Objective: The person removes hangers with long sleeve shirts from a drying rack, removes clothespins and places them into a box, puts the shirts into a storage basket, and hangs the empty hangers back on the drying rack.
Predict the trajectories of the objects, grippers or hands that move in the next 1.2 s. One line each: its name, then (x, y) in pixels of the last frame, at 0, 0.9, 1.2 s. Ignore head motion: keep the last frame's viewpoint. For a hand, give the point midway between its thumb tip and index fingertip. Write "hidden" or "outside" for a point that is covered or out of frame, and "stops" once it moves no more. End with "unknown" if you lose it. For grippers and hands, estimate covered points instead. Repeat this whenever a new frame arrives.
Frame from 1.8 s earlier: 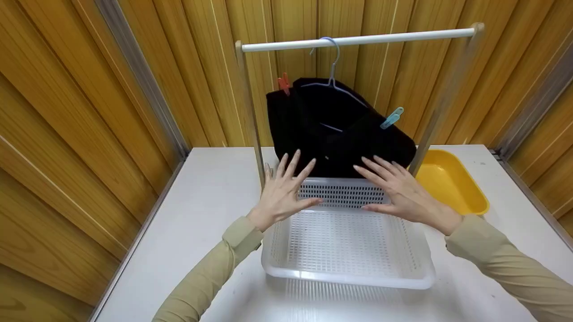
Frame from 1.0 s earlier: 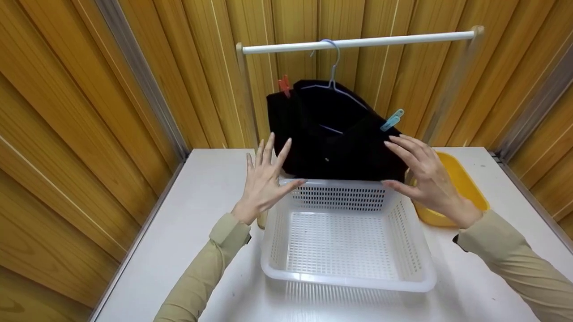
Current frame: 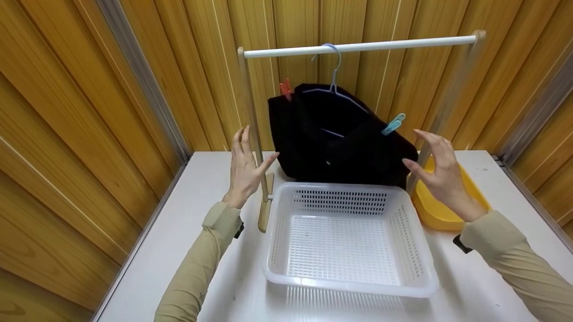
left hand: (266, 145) (258, 134) (259, 133)

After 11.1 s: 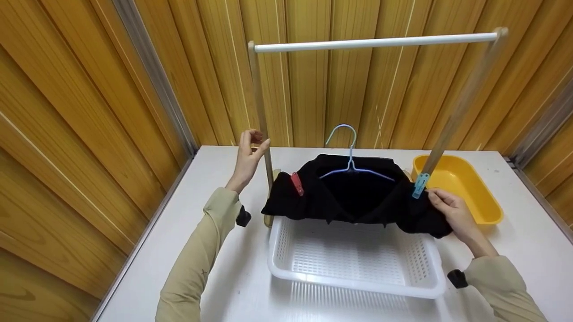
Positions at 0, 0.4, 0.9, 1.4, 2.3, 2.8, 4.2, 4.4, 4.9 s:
turquoise clothespin: (420, 185) (420, 186) (421, 186) (420, 187) (417, 189) (414, 195) stops
left hand: (269, 141) (281, 154) (290, 178) (295, 194) (294, 198) stops

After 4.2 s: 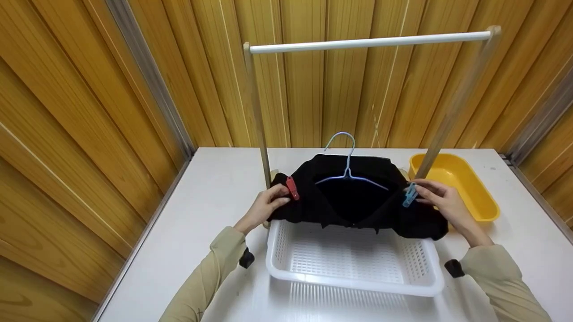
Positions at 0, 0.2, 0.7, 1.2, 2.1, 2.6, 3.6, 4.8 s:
turquoise clothespin: (410, 195) (409, 195) (410, 195) (413, 192) (424, 186) (438, 183) (442, 177) hidden
right hand: (423, 189) (423, 190) (424, 190) (429, 187) (439, 182) (450, 180) (450, 169) unknown

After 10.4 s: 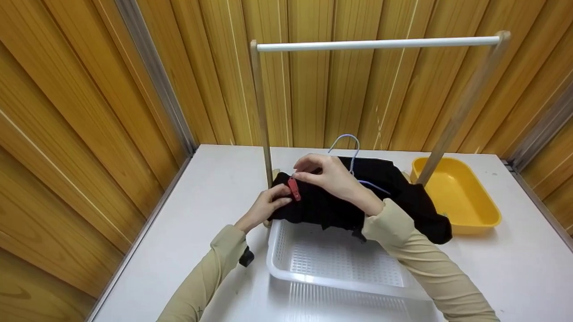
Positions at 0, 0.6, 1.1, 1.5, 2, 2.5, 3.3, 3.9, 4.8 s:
black long sleeve shirt: (354, 204) (350, 202) (342, 201) (339, 201) (341, 201) (341, 201) (349, 202) (354, 202) (354, 200)
light blue wire hanger: (352, 172) (351, 174) (351, 174) (351, 174) (351, 174) (351, 174) (351, 172) (354, 159) (350, 177)
red clothespin: (295, 189) (294, 189) (294, 189) (294, 190) (294, 190) (295, 188) (296, 176) (302, 170) (338, 156)
right hand: (301, 176) (291, 175) (289, 178) (292, 183) (293, 186) (294, 184) (297, 174) (305, 170) (349, 153)

